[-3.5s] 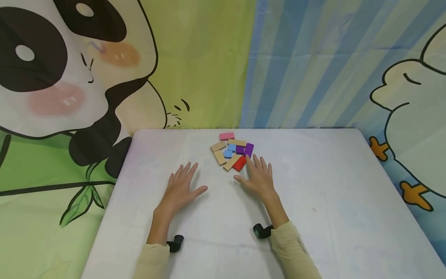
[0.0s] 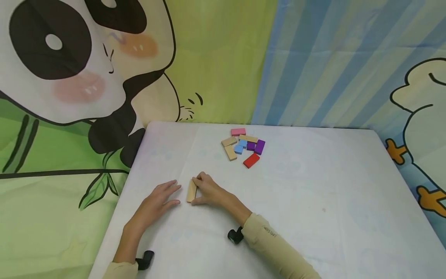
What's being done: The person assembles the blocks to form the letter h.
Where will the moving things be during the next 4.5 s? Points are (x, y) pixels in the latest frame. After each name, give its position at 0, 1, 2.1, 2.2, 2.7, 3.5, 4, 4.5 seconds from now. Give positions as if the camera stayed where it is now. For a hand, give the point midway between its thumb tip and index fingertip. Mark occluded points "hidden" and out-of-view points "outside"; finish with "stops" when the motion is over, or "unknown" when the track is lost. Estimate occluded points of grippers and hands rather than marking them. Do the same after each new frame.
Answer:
left hand: (177, 195) (188, 198) (189, 193) stops
right hand: (189, 191) (223, 160) (244, 144) (245, 144) (246, 140) (246, 146) stops

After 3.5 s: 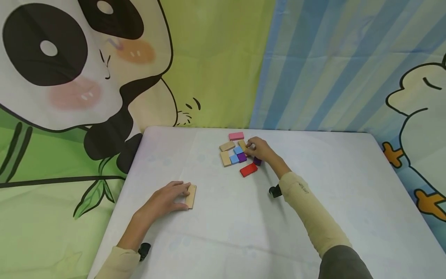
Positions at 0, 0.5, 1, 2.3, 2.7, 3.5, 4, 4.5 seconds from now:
long plain wooden block: (244, 146) (245, 149) (245, 150) (198, 172) (196, 173) stops
right hand: (244, 150) (244, 149) (243, 151) (196, 173) stops

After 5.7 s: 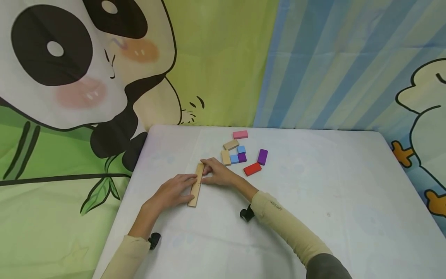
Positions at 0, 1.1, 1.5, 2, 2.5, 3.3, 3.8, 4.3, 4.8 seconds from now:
purple rectangular block: (262, 157) (263, 156) (263, 156) (262, 157) (245, 152) (204, 155) stops
right hand: (199, 171) (261, 158) (264, 156) (264, 157) (246, 153) (202, 156) stops

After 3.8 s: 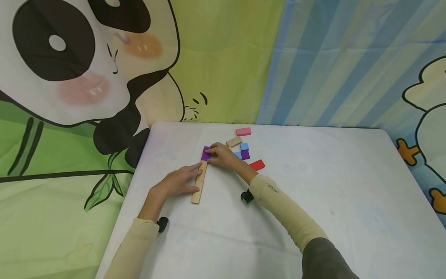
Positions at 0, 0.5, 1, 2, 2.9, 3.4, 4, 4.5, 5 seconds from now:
left hand: (199, 181) (198, 179) (199, 178) (201, 169) unknown
right hand: (204, 156) (204, 157) (204, 157) (205, 156) (228, 143) (227, 160) (228, 159) (232, 161) (230, 156)

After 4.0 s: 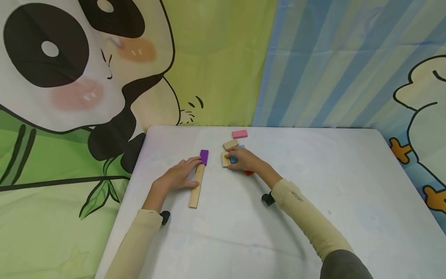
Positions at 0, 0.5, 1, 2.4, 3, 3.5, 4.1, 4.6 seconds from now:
short plain wooden block: (226, 160) (229, 160) (229, 156) (205, 144) stops
right hand: (225, 162) (229, 163) (227, 159) (204, 147) (203, 146) (207, 141) (252, 163) (249, 173)

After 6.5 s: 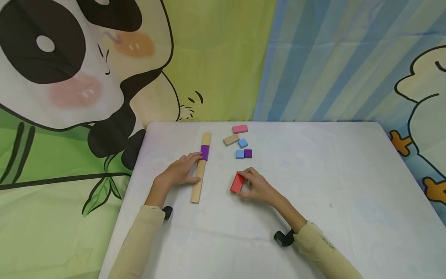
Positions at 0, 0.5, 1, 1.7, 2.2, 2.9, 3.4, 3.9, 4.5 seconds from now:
red rectangular block: (238, 183) (236, 193) stops
right hand: (236, 185) (234, 195) (236, 197) (236, 197) (236, 197) (237, 166) (232, 157) (225, 144) (226, 142)

